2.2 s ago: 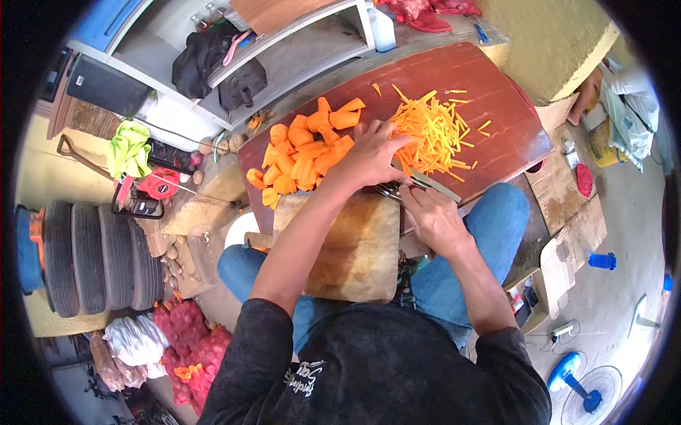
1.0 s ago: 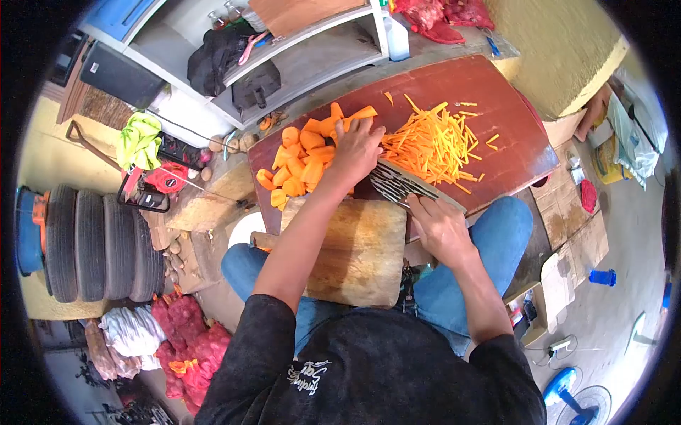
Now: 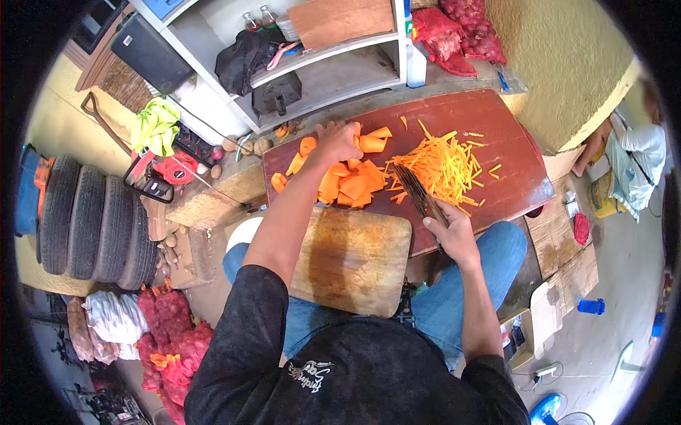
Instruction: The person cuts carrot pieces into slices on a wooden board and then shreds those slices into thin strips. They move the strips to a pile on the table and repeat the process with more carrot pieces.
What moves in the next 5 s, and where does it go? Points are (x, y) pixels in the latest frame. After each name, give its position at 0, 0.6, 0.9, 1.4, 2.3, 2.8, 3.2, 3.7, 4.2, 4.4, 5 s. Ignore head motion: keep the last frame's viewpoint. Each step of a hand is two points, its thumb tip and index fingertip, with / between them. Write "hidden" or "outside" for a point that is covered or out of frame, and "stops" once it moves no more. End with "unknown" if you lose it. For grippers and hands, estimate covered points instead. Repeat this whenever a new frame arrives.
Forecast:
patterned kitchen knife with wooden handle: (417, 194) (412, 196) (399, 210) (334, 269) (339, 256) (304, 274) (304, 274) (304, 274) (339, 258) (345, 259) (339, 263)
thick peeled carrot chunk: hidden (350, 147) (335, 212) (321, 258) (323, 262) (319, 254) (313, 256) (315, 255) (323, 253) (321, 252) (315, 259)
left hand: (357, 157)/(354, 135) (351, 155)/(347, 131) (339, 224)/(327, 197) (326, 268)/(321, 238) (334, 276)/(323, 246) (334, 276)/(325, 257) (331, 277)/(323, 263) (330, 273)/(325, 256) (330, 270)/(316, 241) (328, 267)/(314, 240) (322, 269)/(312, 251)
right hand: (426, 222)/(428, 202) (425, 219)/(428, 200) (423, 229)/(423, 210) (371, 283)/(368, 259) (384, 265)/(379, 245) (326, 262)/(322, 254) (316, 261)/(306, 249) (326, 245)/(321, 228) (394, 284)/(388, 256) (399, 286)/(395, 260) (383, 295)/(377, 272)

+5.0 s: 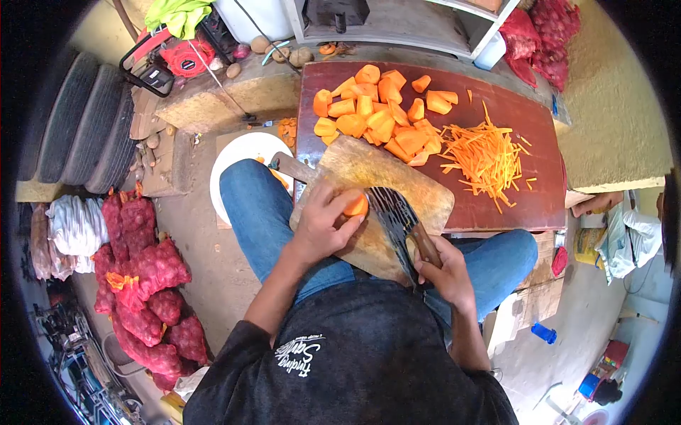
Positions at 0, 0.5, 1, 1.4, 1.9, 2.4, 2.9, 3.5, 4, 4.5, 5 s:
patterned kitchen knife with wooden handle: (400, 223) (395, 223) (405, 222) (394, 208) (379, 200) (386, 207) (389, 221) (368, 192) (390, 215) (390, 223) (393, 223)
left hand: (358, 218)/(356, 195) (364, 227)/(367, 208) (362, 227)/(368, 208) (357, 223)/(365, 203) (357, 217)/(360, 199) (358, 219)/(362, 202) (362, 225)/(365, 209) (362, 220)/(364, 211) (351, 210)/(350, 197) (363, 223)/(366, 210) (362, 225)/(366, 211)
right hand: (415, 265)/(414, 239) (402, 273)/(407, 231) (415, 280)/(418, 240) (401, 261)/(406, 221) (386, 252)/(388, 217) (399, 264)/(403, 225) (401, 275)/(404, 238) (378, 245)/(379, 209) (399, 264)/(402, 229) (399, 278)/(409, 236) (403, 279)/(410, 238)

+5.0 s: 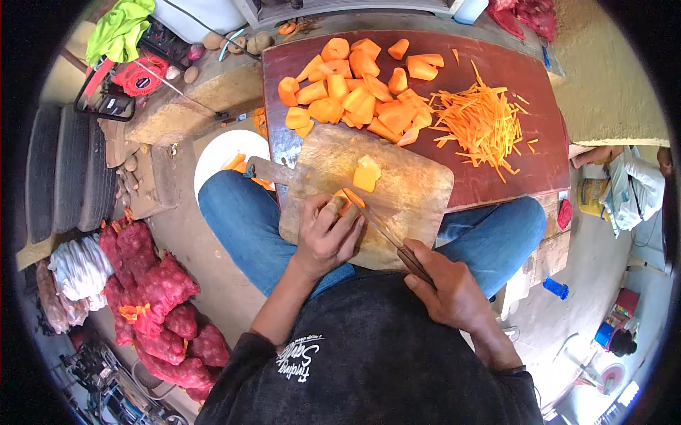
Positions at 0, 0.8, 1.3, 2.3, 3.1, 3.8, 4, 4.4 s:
patterned kitchen knife with wooden handle: (387, 234) (375, 212) (372, 213) (375, 222) (362, 203) (385, 231) (386, 229) (367, 218)
right hand: (407, 282)/(410, 238) (400, 260)/(397, 219) (393, 257)/(392, 220) (395, 270)/(392, 224) (384, 240)/(376, 200) (409, 274)/(403, 230) (410, 272)/(406, 231) (400, 263)/(391, 232)

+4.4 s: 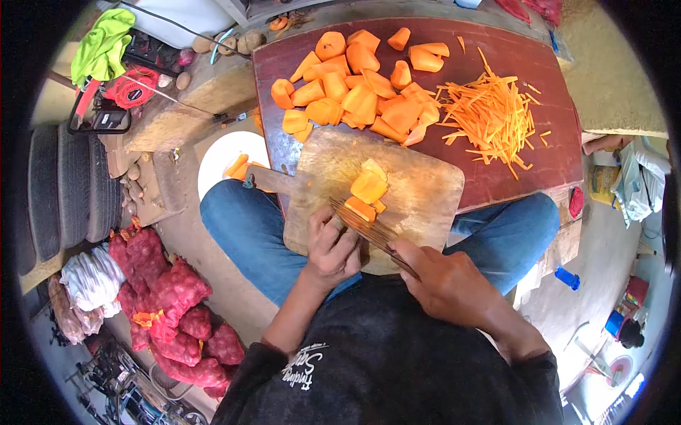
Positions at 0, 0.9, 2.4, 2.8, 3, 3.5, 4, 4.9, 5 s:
patterned kitchen knife with wooden handle: (372, 231) (390, 238) (375, 227) (382, 238) (372, 244) (367, 241) (399, 193) stops
thick peeled carrot chunk: (350, 218) (357, 214) (350, 222) (354, 220) (354, 223) (359, 220) stops
left hand: (355, 241)/(360, 228) (364, 233)/(367, 222) (360, 240)/(365, 226) (358, 237)/(360, 226) (358, 240)/(358, 229) (359, 245)/(360, 232) (365, 229)/(364, 222) stops
right hand: (408, 276)/(398, 245) (408, 274)/(399, 233) (399, 266)/(393, 235) (403, 283)/(402, 248) (398, 284)/(399, 256) (397, 290)/(398, 260) (410, 249)/(398, 214) (405, 240)/(394, 210) (401, 238)/(391, 203)

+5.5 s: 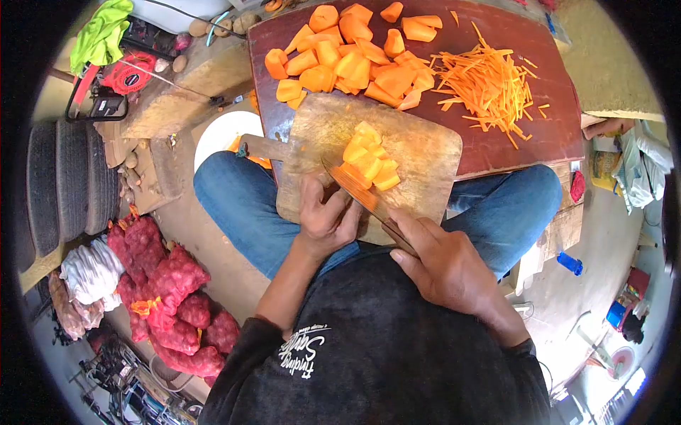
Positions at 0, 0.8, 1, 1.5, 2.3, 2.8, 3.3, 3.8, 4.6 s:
patterned kitchen knife with wooden handle: (368, 201) (370, 197) (374, 196) (375, 195) (381, 199) (378, 200) (375, 205) (374, 202) (377, 187)
left hand: (359, 199)/(355, 185) (358, 203)/(358, 189) (363, 204)/(363, 193) (366, 207)/(366, 199) (368, 203)/(370, 193) (354, 207)/(354, 189) stops
right hand: (396, 257)/(394, 204) (396, 246)/(390, 205) (401, 247)/(398, 207) (402, 243)/(402, 207) (405, 247)/(403, 210) (402, 251)/(401, 209) (400, 255)/(400, 214) (405, 253)/(400, 208) (402, 241)/(401, 205)

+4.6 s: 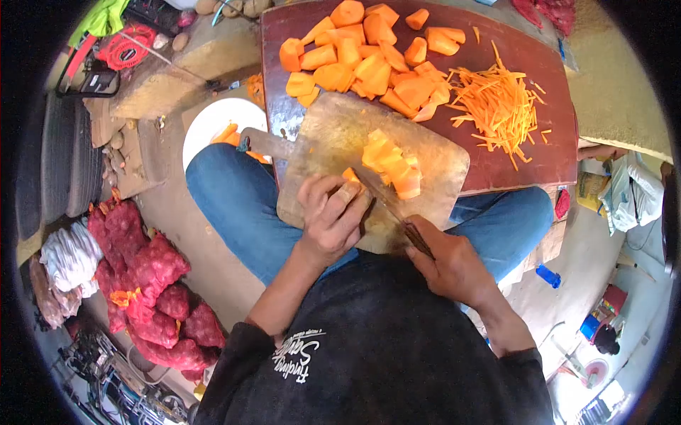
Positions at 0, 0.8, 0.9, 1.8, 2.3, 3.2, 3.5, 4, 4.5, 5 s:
patterned kitchen knife with wooden handle: (387, 200) (384, 216) (381, 213) (377, 210) (394, 227) (398, 205) (395, 205) (395, 215) (386, 213) (402, 209)
thick peeled carrot chunk: (351, 177) hidden hidden hidden (359, 185) (343, 169) (348, 181) (350, 198) (354, 198) (363, 190)
left hand: (358, 217)/(366, 197) (356, 216)/(362, 201) (357, 217)/(363, 202) (355, 210)/(359, 201) (359, 201)/(355, 194) (348, 186)/(333, 149) (348, 193)/(331, 162) (340, 193)/(333, 178) (347, 205)/(342, 188) (364, 208)/(355, 177)
right hand: (408, 255)/(410, 220) (407, 269)/(410, 223) (405, 267)/(407, 223) (401, 262)/(401, 227) (414, 274)/(415, 239) (410, 251)/(411, 219) (409, 255)/(411, 223) (411, 265)/(410, 229) (406, 269)/(405, 229) (417, 255)/(417, 220)

